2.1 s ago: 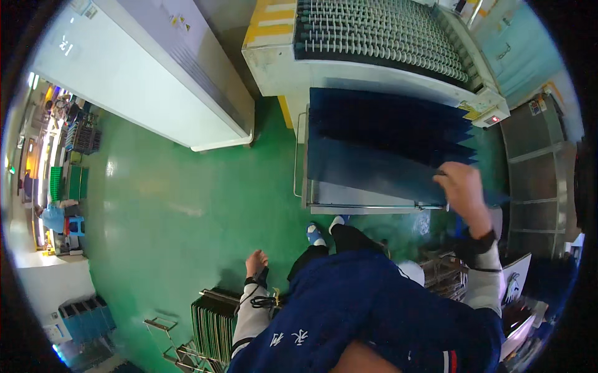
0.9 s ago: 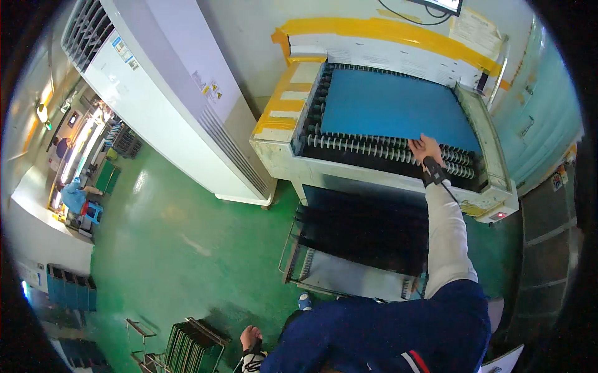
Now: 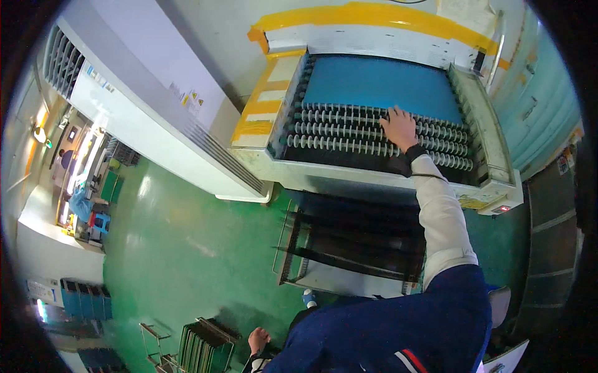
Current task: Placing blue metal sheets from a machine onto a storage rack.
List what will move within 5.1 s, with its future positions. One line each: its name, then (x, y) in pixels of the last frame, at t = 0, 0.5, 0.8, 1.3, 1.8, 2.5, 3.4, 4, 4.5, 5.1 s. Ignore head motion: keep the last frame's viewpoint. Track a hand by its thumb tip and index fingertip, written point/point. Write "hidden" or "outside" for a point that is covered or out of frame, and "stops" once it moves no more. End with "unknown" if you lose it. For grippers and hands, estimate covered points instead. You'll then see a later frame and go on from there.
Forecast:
blue metal sheet: hidden hidden hidden (359, 262) (362, 259) (413, 149) (378, 135) (378, 131) (380, 128) (383, 106)
left hand: (260, 332)/(261, 329) (268, 336)/(263, 331) (260, 321)/(259, 317) (255, 320)/(257, 319) (250, 316)/(252, 315) (259, 306)/(261, 306) (263, 312)/(263, 308) (261, 311)/(263, 311) (265, 315)/(265, 312) (262, 309)/(263, 309)
right hand: (382, 121)/(392, 108) (384, 118)/(392, 113) (386, 171)/(390, 169) (356, 281)/(359, 274) (366, 279)/(371, 281) (490, 221)/(490, 219) (408, 185)/(405, 187) (409, 181)/(407, 182) (404, 183)/(399, 187) (360, 262)/(361, 251)

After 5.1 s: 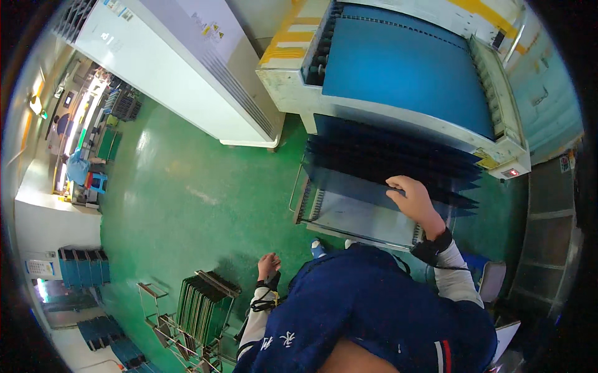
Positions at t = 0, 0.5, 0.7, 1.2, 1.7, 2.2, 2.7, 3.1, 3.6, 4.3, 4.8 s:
blue metal sheet: (378, 191) (372, 188) (375, 186) (374, 186) (381, 189) (383, 188) stops
left hand: (272, 254)/(273, 254) (269, 270)/(270, 269) (271, 269)/(272, 268) (269, 274)/(271, 272) (279, 274)/(280, 272) (291, 255)/(290, 249) (290, 258)/(289, 251) (292, 257)/(294, 252) (287, 266)/(287, 259) (288, 262)/(288, 254) (284, 257)/(285, 250)

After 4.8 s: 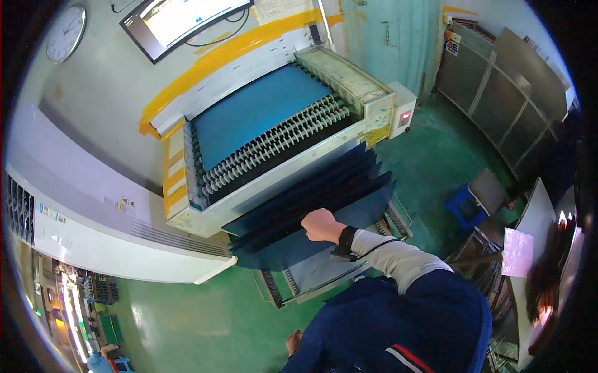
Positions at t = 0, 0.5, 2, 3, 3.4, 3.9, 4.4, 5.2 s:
blue metal sheet: (313, 233) (308, 235) (305, 240) (314, 235) (315, 233) (299, 253) (305, 248) (306, 252)
right hand: (314, 231)/(315, 228) (315, 229)/(314, 226) (313, 228)/(316, 222) (317, 229)/(318, 226) (318, 226)/(318, 224) (314, 227)/(311, 217) (317, 220)/(313, 207) (324, 219)/(321, 209)

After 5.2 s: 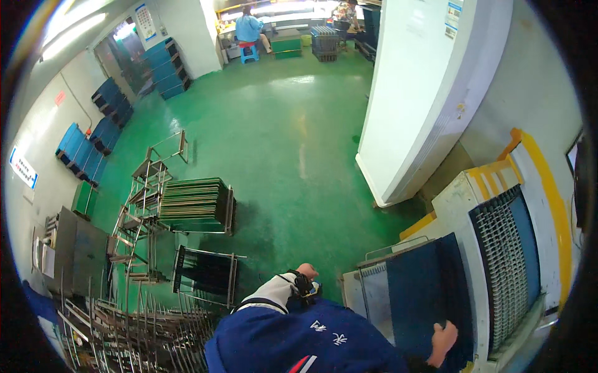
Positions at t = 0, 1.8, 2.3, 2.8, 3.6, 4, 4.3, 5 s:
blue metal sheet: (419, 312) (514, 287) (517, 282) (519, 284) (524, 267) stops
right hand: (435, 328)/(444, 325) (477, 307)/(473, 307) (485, 299)/(481, 300) (484, 303)/(477, 299) (435, 322)/(441, 318) (427, 323)/(434, 317) (428, 323)/(436, 316) (423, 321)/(427, 320)

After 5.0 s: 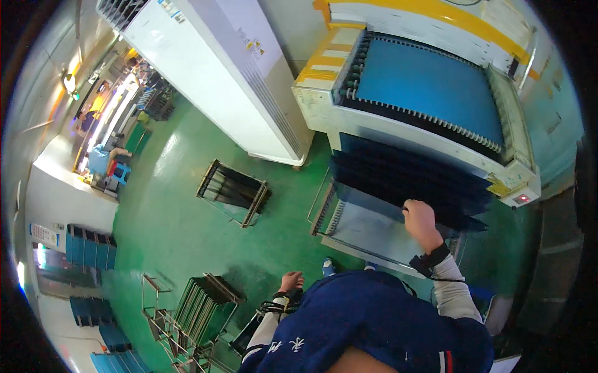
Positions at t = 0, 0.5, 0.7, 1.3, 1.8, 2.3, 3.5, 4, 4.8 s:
left hand: (299, 272)/(302, 274) (302, 275)/(304, 276) (304, 273)/(305, 276) (312, 269)/(311, 275) (307, 261)/(306, 265) (307, 266)/(307, 270) (314, 271)/(312, 274) stops
right hand: (405, 213)/(408, 209) (413, 200)/(417, 195) (411, 202)/(416, 197) (413, 200)/(419, 189) stops

